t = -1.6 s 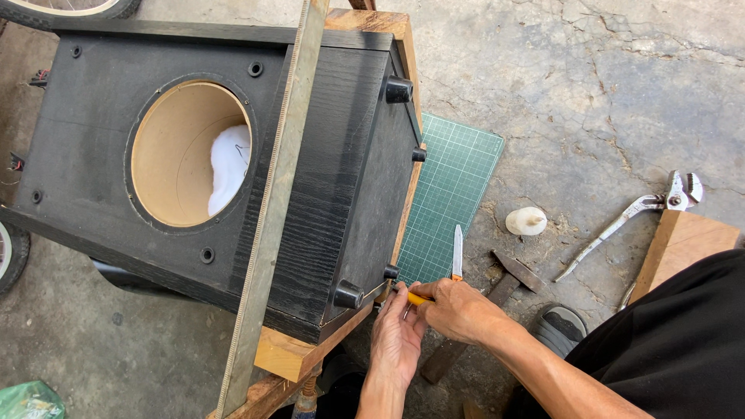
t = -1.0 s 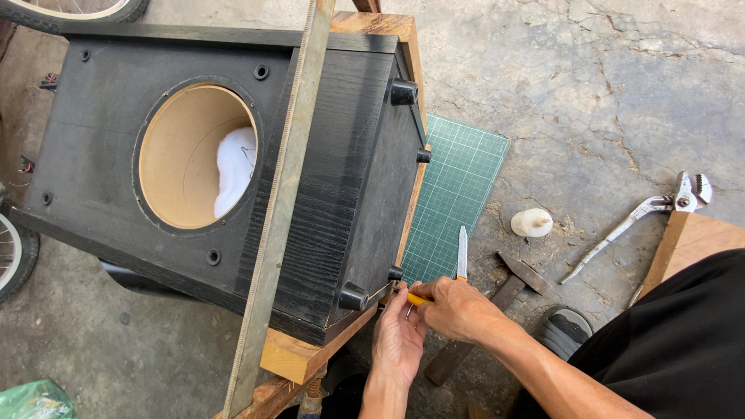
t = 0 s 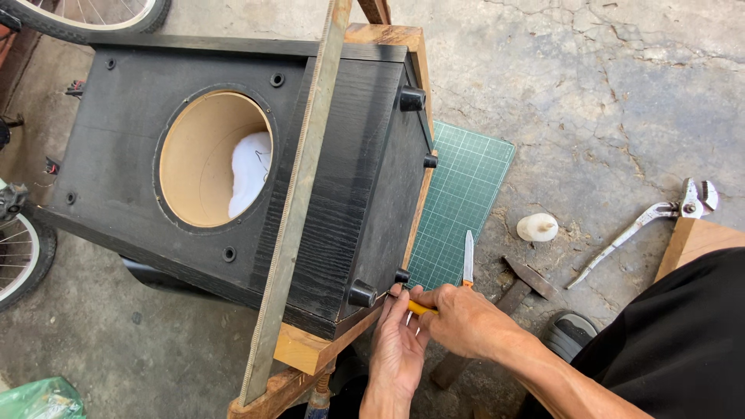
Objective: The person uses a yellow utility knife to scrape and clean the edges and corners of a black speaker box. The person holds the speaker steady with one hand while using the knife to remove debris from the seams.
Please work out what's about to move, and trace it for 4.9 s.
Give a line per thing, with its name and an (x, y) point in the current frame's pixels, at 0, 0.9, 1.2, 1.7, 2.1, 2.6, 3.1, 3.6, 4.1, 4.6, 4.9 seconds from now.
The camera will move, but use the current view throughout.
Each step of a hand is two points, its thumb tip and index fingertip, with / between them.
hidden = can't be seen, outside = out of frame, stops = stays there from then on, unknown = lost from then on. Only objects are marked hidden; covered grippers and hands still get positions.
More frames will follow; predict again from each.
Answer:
yellow utility knife: (418, 308) (425, 305) (425, 306) (424, 306) (420, 306) (411, 301) (411, 311) (411, 317) (412, 318) (406, 319) (407, 322)
left hand: (404, 295)/(400, 288) (413, 292)/(419, 284) (414, 293)/(418, 284) (412, 293)/(418, 284) (411, 293)/(415, 284) (405, 291)/(411, 290) (402, 298)/(403, 293) (399, 303)/(396, 294) (398, 304)/(396, 293) stops
right hand: (427, 314)/(408, 304) (435, 313)/(416, 306) (423, 308)/(418, 300) (433, 312)/(416, 306) (437, 314)/(419, 320) (413, 306)/(406, 318) (420, 313)/(413, 325) (422, 320)/(408, 317) (426, 321)/(409, 310) (415, 323)/(400, 316) (417, 325)/(401, 318)

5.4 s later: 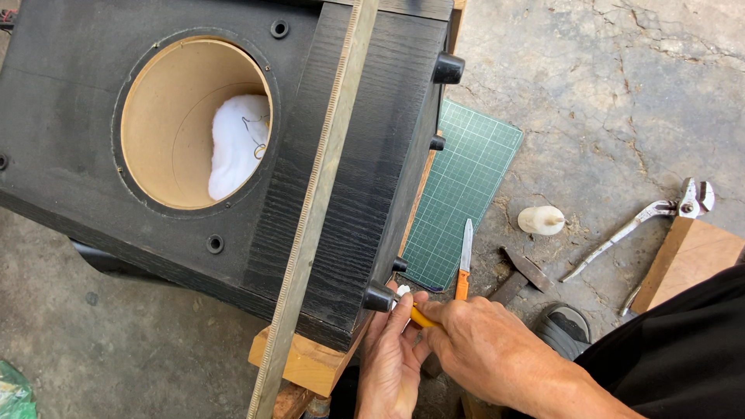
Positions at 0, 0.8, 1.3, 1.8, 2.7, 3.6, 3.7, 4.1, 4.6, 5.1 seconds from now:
left hand: (404, 300)/(398, 285) (414, 299)/(404, 282) (412, 298)/(403, 284) (412, 297)/(400, 281) (399, 299)/(398, 280) (400, 301)/(396, 284) (402, 304)/(397, 285) (409, 299)/(413, 292) (409, 296)/(406, 283) (409, 299)/(407, 288)
right hand: (436, 327)/(417, 314) (445, 327)/(420, 308) (445, 326)/(420, 305) (442, 324)/(422, 321) (431, 320)/(415, 319) (426, 327)/(408, 313) (431, 326)/(408, 322) (438, 321)/(432, 333) (440, 323)/(426, 323) (442, 324)/(429, 329)

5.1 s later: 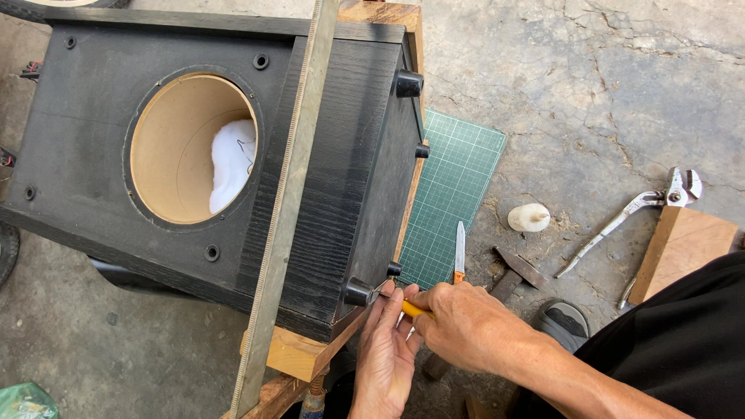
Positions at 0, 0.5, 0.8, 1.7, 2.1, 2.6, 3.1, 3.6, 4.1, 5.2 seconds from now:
left hand: (396, 295)/(395, 286) (393, 294)/(391, 280) (391, 295)/(392, 281) (387, 298)/(387, 283) (393, 298)/(392, 282) (407, 294)/(409, 289) (406, 288)/(411, 284) (404, 286)/(411, 281) (405, 285)/(409, 280) (403, 285)/(406, 277)
right hand: (424, 315)/(414, 322) (422, 313)/(418, 326) (421, 316)/(404, 307) (416, 318)/(401, 315) (423, 318)/(404, 314) (432, 312)/(425, 329) (430, 307)/(426, 325) (434, 306)/(423, 320) stops

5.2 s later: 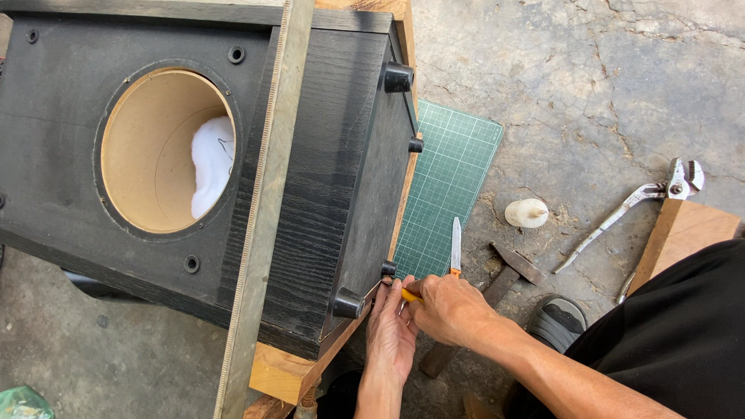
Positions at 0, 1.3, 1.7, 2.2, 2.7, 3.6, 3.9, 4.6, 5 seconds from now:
left hand: (396, 283)/(400, 275) (407, 289)/(411, 285) (398, 282)/(398, 276) (398, 282)/(400, 277) (396, 284)/(394, 280) (393, 284)/(393, 278) (392, 286)/(389, 278) (402, 291)/(400, 281) (399, 279)/(398, 275)
right hand: (423, 305)/(421, 316) (427, 304)/(414, 307) (420, 299)/(412, 311) (424, 302)/(405, 299) (422, 303)/(402, 293) (416, 300)/(398, 302) (418, 304)/(398, 307) (424, 307)/(412, 306) (423, 300)/(408, 297)

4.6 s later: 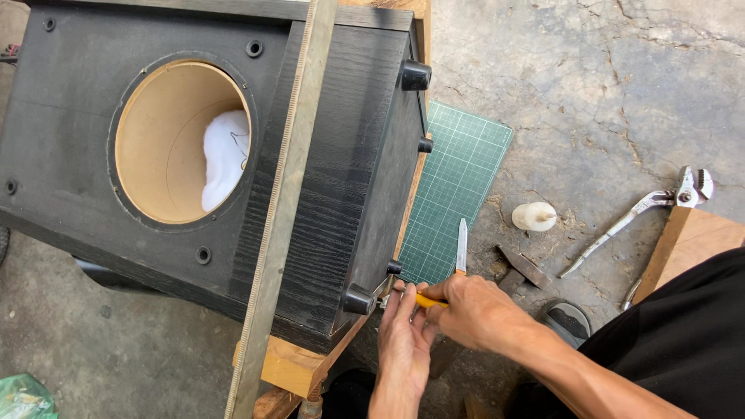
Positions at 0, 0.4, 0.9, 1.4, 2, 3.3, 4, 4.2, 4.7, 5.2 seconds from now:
yellow utility knife: (427, 301) (422, 295) (420, 294) (418, 292) (412, 299) (422, 298) (415, 301) (417, 306) stops
left hand: (410, 292)/(407, 282) (406, 281)/(405, 277) (404, 282)/(403, 275) (404, 280)/(406, 277) (398, 286)/(395, 278) (405, 283)/(402, 276) (400, 285)/(397, 278) (398, 290)/(391, 282) (391, 293)/(386, 283) (391, 293)/(386, 280)
right hand: (432, 309)/(419, 308) (431, 303)/(415, 298) (432, 302)/(414, 306) (425, 298)/(415, 304) (420, 302)/(412, 312) (424, 303)/(414, 308) (419, 304)/(409, 309) (418, 312)/(412, 316) (419, 317)/(404, 312) (418, 318)/(398, 308)

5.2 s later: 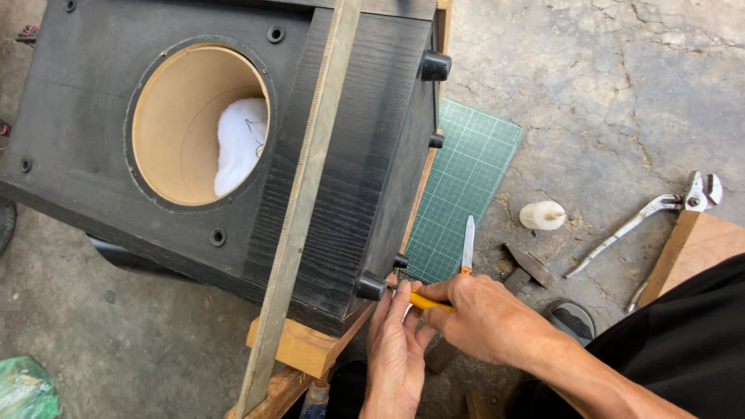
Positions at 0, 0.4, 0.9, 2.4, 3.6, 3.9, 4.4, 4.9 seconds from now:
left hand: (402, 286)/(396, 274) (416, 291)/(409, 278) (414, 279)/(414, 276) stops
right hand: (430, 311)/(409, 301) (444, 315)/(422, 299) (438, 304)/(420, 298) (433, 298)/(421, 296) (439, 304)/(422, 291) (439, 305)/(422, 292) (436, 297)/(421, 289) (434, 295)/(420, 293)

